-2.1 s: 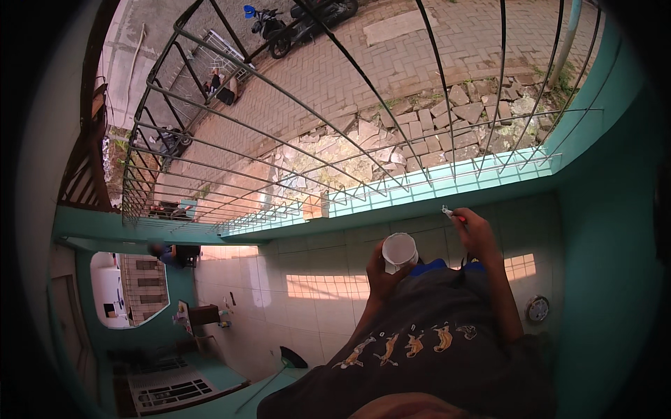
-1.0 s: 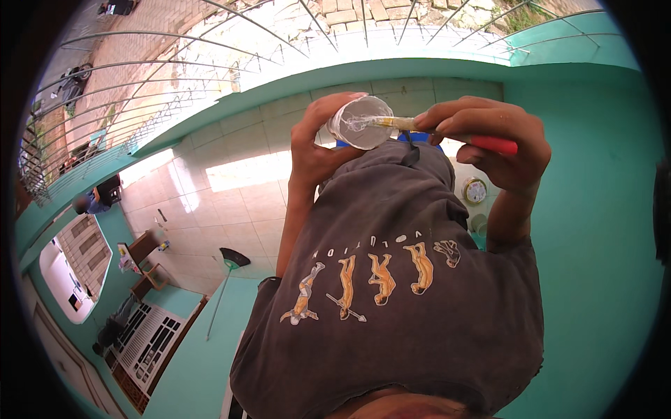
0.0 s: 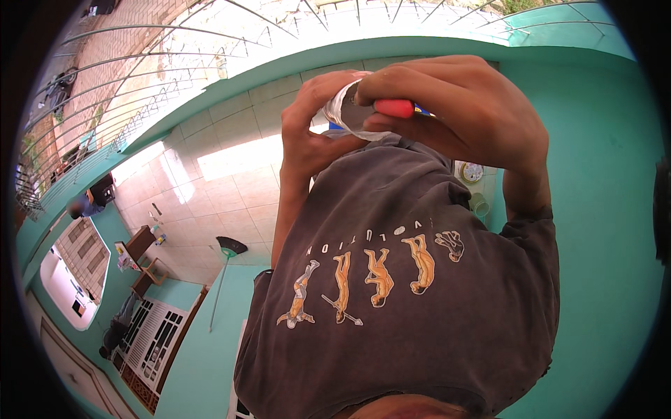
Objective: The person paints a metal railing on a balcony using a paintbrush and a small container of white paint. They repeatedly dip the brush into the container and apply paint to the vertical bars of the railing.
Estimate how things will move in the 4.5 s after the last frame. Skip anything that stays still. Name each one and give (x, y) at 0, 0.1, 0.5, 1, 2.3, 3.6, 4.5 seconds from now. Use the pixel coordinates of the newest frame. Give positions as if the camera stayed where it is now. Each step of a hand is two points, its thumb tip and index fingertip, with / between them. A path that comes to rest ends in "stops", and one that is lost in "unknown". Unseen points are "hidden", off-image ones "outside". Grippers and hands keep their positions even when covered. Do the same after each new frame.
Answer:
clear plastic paint cup: (348, 109) (347, 108) (351, 99) (326, 84) (311, 80) (316, 79) outside
paintbrush with red-tipped handle: (377, 105) (377, 104) (401, 96) (398, 73) (396, 66) (414, 54) outside
left hand: (373, 132)/(355, 81) (374, 130)/(356, 82) (363, 125)/(340, 74) (353, 106)/(314, 64) (340, 102)/(295, 61) (343, 95)/(302, 55) (348, 26)/outside
right hand: (383, 131)/(371, 96) (382, 130)/(368, 96) (406, 121)/(396, 81) (479, 90)/(442, 52) (480, 83)/(448, 50) (503, 40)/(460, 34) (580, 15)/outside

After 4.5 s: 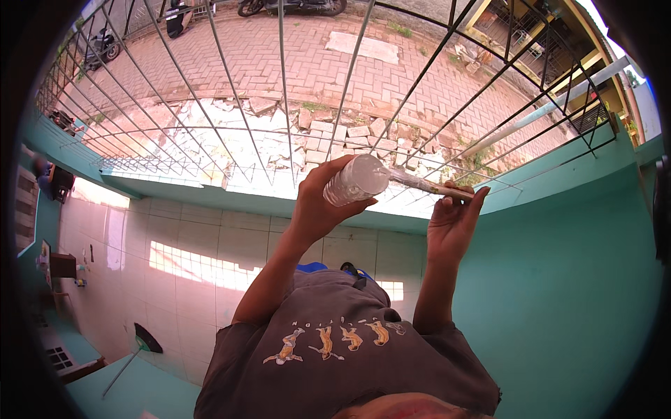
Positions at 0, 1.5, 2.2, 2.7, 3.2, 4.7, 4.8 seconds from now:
clear plastic paint cup: (358, 179) (330, 203) (330, 209) (329, 207) (322, 205) (309, 197) (311, 199)
paintbrush with red-tipped handle: (432, 188) outside (486, 19) (485, 15) (491, 20) outside outside
left hand: (371, 202)/(354, 159) (345, 222)/(326, 186) (345, 228)/(326, 191) (342, 227)/(324, 192) (336, 225)/(317, 190) (322, 217)/(306, 185) (324, 218)/(308, 185)
right hand: (487, 193)/(464, 189) (517, 37)/(510, 32) (516, 59)/(511, 51) (501, 45)/(508, 45) (498, 59)/(512, 59) (453, 7)/outside (465, 6)/outside

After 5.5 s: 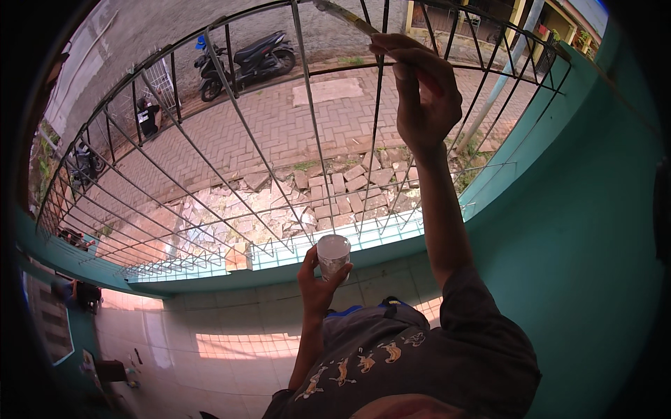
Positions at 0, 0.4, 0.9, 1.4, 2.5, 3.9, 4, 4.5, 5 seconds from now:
paintbrush with red-tipped handle: (374, 35) (394, 26) (404, 30) (413, 22) (379, 37) (414, 28) (391, 37) (395, 21) (400, 83)
right hand: (389, 63)/(394, 49) (402, 51)/(408, 41) (411, 57)/(416, 49) (427, 50)/(427, 35) (363, 77)/(374, 64) (431, 55)/(431, 39) (395, 62)/(402, 51) (397, 47)/(395, 35) (440, 106)/(432, 89)

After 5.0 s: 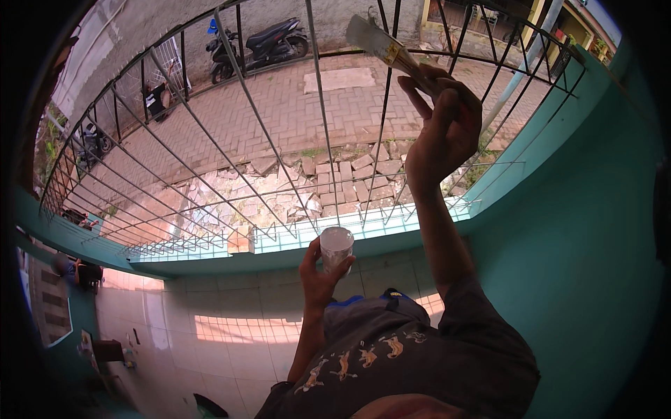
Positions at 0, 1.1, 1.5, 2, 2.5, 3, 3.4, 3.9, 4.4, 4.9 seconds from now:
clear plastic paint cup: (337, 247) (336, 249) (338, 247) (337, 248) (337, 247) (316, 265) (292, 277) (301, 271) (305, 273) (305, 274)
paintbrush with red-tipped handle: (409, 67) (415, 91) (411, 94) (385, 92) (396, 104) (447, 156) (449, 153) (411, 111) (400, 74) (424, 70)
left hand: (352, 260)/(330, 237) (352, 260)/(329, 237) (354, 260)/(331, 237) (352, 260)/(332, 238) (354, 259)/(331, 237) (334, 276)/(304, 254) (310, 286)/(280, 269) (317, 280)/(290, 263) (322, 283)/(296, 265) (323, 285)/(296, 266)
right hand: (449, 92)/(441, 76) (454, 113)/(443, 101) (406, 134)/(419, 123) (376, 134)/(386, 127) (381, 144)/(394, 138) (463, 169)/(464, 157) (480, 176)/(471, 161) (440, 134)/(435, 127) (425, 95)/(420, 84) (440, 97)/(440, 87)

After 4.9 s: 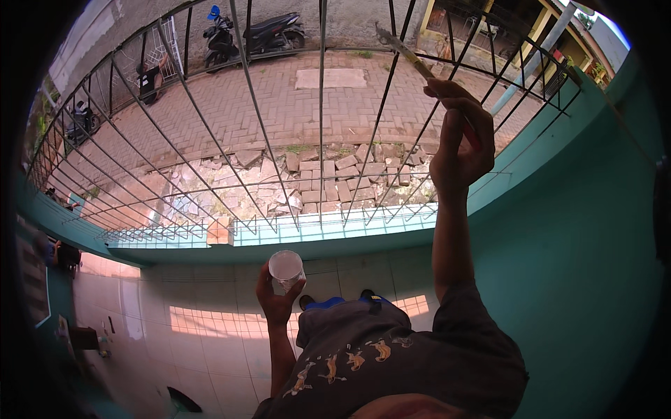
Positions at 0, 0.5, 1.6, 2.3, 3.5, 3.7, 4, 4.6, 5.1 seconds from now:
paintbrush with red-tipped handle: (428, 74) (413, 8) (396, 8) (378, 14) (423, 50) (439, 57) (434, 62) (407, 84) (410, 82)
right hand: (440, 102)/(442, 93) (414, 36)/(410, 20) (400, 36)/(397, 23) (407, 32)/(399, 17) (406, 25)/(410, 16) (419, 33)/(421, 22) (453, 91)/(450, 78) (420, 107)/(419, 101) (410, 111)/(416, 105)

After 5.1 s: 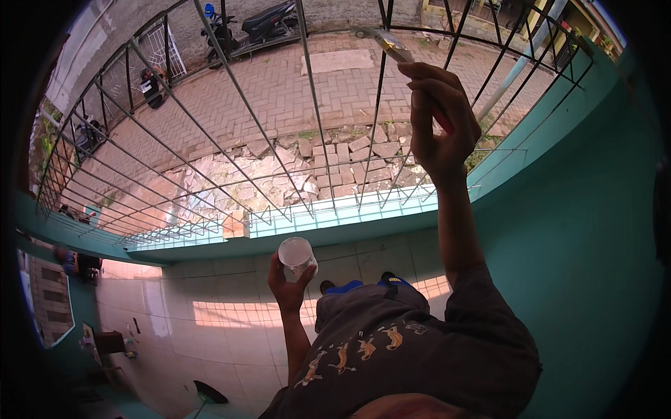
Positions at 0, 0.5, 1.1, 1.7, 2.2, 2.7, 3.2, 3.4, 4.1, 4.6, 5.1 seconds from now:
clear plastic paint cup: (297, 257) (299, 255) (306, 252) (309, 253) (307, 255) (308, 256) (308, 258) stops
paintbrush with red-tipped handle: (405, 60) (450, 47) (460, 6) (456, 4) (408, 17) (454, 24) (413, 77) (447, 39) (419, 75) (415, 86) (440, 59)
left hand: (314, 267)/(287, 248) (316, 265)/(290, 246) (323, 265)/(297, 245) (325, 265)/(301, 245) (324, 266)/(297, 244) (324, 266)/(296, 245) (324, 268)/(298, 248) stops
right hand: (409, 91)/(414, 84) (484, 79)/(481, 62) (519, 37)/(496, 22) (469, 31)/(471, 19) (379, 73)/(403, 58) (483, 54)/(479, 38) (401, 119)/(420, 103) (470, 62)/(472, 49) (393, 128)/(416, 113) (409, 124)/(425, 110) (464, 85)/(462, 73)

